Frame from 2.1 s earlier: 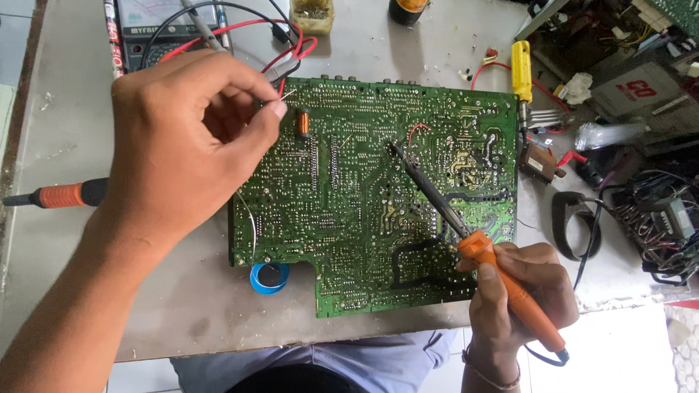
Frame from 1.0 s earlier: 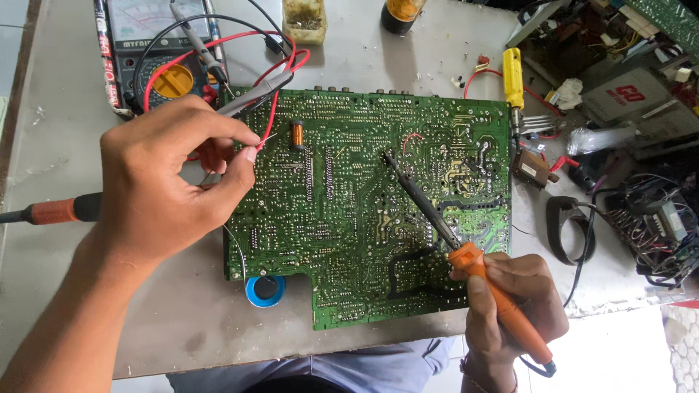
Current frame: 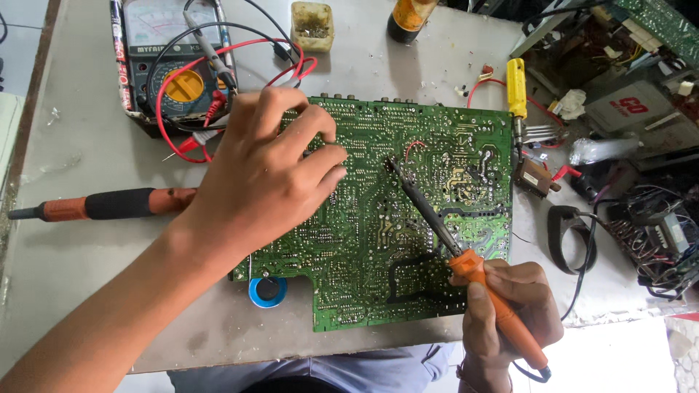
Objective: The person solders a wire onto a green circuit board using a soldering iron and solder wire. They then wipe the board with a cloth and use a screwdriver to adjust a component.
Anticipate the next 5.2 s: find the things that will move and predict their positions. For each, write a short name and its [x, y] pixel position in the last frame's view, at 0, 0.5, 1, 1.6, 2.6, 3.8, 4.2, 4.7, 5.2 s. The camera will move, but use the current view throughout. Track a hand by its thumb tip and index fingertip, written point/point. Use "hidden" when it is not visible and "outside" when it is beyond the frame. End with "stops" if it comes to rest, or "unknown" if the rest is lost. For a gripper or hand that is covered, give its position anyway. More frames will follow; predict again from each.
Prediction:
orange-handled soldering iron: [470, 267] [472, 269] [473, 268] [477, 267] [517, 268] outside outside outside outside
small copper coil: [304, 140] [304, 140] [304, 140] [308, 162] hidden hidden hidden hidden hidden
left hand: [345, 155]/[324, 159] [333, 108]/[328, 114] [323, 78]/[323, 79] [318, 167]/[308, 155] [317, 170]/[337, 184] [328, 166]/[324, 179] [322, 163]/[321, 182] [305, 156]/[325, 182] [327, 177]/[330, 197]
right hand: [479, 284]/[488, 290] [479, 283]/[491, 288] [479, 281]/[490, 285] [484, 282]/[495, 287] [523, 282]/[534, 290] outside outside outside [577, 328]/[589, 338]

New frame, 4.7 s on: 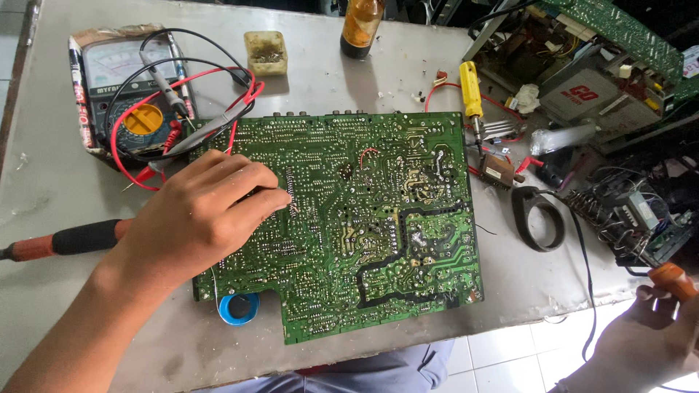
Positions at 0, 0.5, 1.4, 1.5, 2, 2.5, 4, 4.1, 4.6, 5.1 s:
crumpled white cloth: [526, 98] [526, 98] [526, 98] [526, 98] hidden hidden [421, 155] [406, 166] [359, 175] [332, 171]
left hand: [253, 175]/[275, 198] [279, 193]/[283, 212] [279, 207]/[288, 222] [279, 206]/[287, 224] [282, 202]/[283, 223] [272, 192]/[277, 217] [290, 203]/[282, 215] [289, 202]/[282, 213] [280, 187]/[308, 181] [331, 237]/[289, 139]
right hand: [696, 292]/[684, 286] [547, 315]/[559, 324] [309, 274]/[320, 219] [315, 272]/[325, 223] [502, 47]/[500, 46] [509, 78]/[522, 85] [425, 174]/[426, 151] [414, 180]/[408, 156] [362, 183]/[354, 162] [354, 171]/[334, 172]

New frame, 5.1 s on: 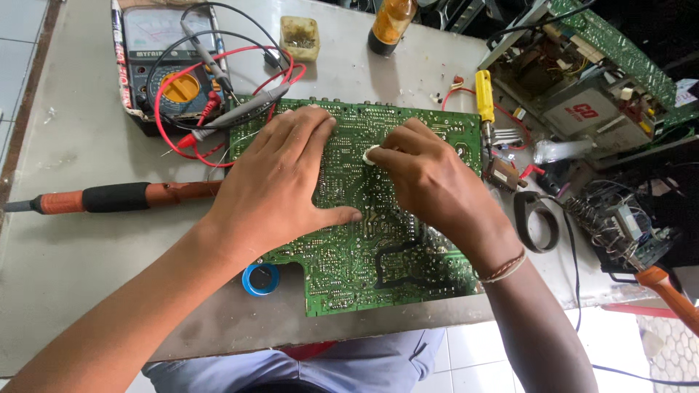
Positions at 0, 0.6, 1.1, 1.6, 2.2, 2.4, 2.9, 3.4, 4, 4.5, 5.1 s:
crumpled white cloth: [372, 155] [371, 158] [369, 156] [368, 158] [386, 149] [376, 148] [381, 147] [400, 138] [373, 144] [372, 150] [371, 151]
right hand: [388, 159]/[370, 157] [389, 160]/[370, 159] [380, 163]/[360, 150] [382, 152]/[370, 146] [395, 147]/[387, 133] [385, 162]/[369, 142] [382, 148]/[375, 139] [405, 135]/[400, 118] [388, 158]/[363, 148] [387, 152]/[368, 135] [384, 148]/[370, 141]

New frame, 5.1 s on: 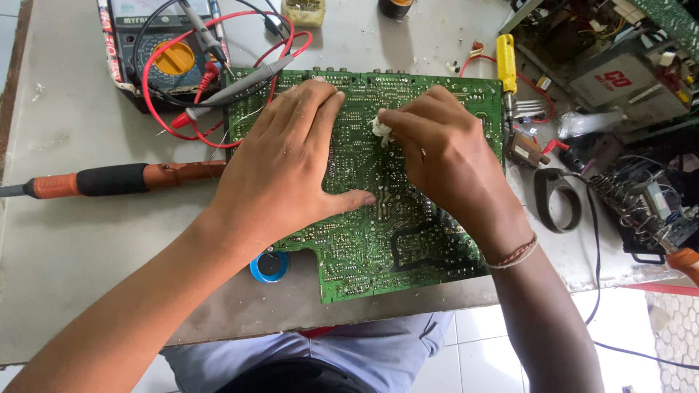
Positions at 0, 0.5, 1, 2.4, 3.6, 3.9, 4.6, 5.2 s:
crumpled white cloth: [382, 127] [383, 132] [388, 144] [414, 109] [526, 76] stops
right hand: [397, 123]/[381, 116] [390, 130]/[382, 122] [395, 132]/[384, 125] [420, 113]/[418, 99] [388, 178]/[385, 137] [378, 178]/[379, 125] [386, 173]/[390, 138] [378, 174]/[381, 138]

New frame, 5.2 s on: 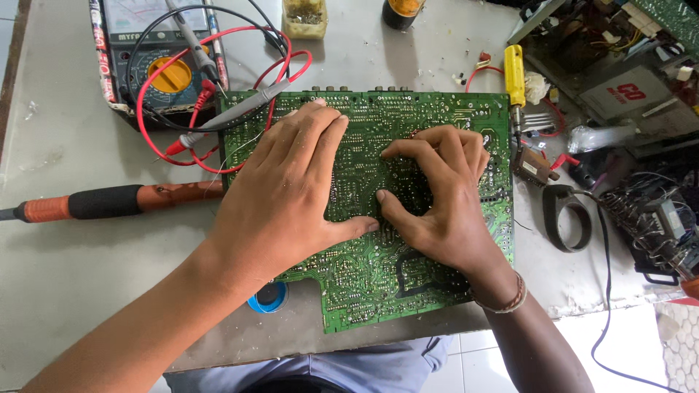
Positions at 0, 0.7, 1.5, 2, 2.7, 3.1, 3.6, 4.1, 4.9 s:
left hand: [371, 226]/[344, 122] [371, 227]/[344, 122] [374, 225]/[344, 122] [373, 227]/[344, 121] [387, 219]/[351, 125] [387, 207]/[371, 142] [373, 194]/[384, 152] [349, 188]/[344, 183] [346, 186]/[327, 196]
right hand: [379, 194]/[383, 157] [381, 195]/[392, 151] [380, 207]/[388, 150] [390, 209]/[402, 161] [422, 196]/[442, 205] [465, 186]/[457, 196] [432, 189]/[431, 153] [407, 257]/[400, 247] [315, 44]/[311, 21]

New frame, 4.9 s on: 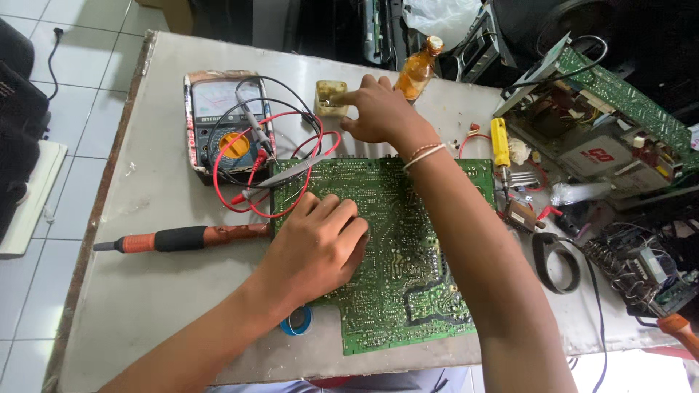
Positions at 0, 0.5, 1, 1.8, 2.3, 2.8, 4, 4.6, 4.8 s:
left hand: [366, 229]/[350, 237] [363, 228]/[353, 235] [371, 228]/[358, 235] [369, 228]/[359, 233] [369, 226]/[358, 235] [371, 228]/[360, 234] [369, 226]/[362, 230] [369, 227]/[364, 229] [374, 239]/[369, 226]
right hand: [341, 120]/[337, 103] [341, 115]/[332, 94] [395, 250]/[405, 208] [392, 251]/[399, 209] [399, 242]/[401, 211] [401, 237]/[406, 205] [396, 240]/[401, 217] [431, 342]/[441, 304] [444, 365]/[447, 364]

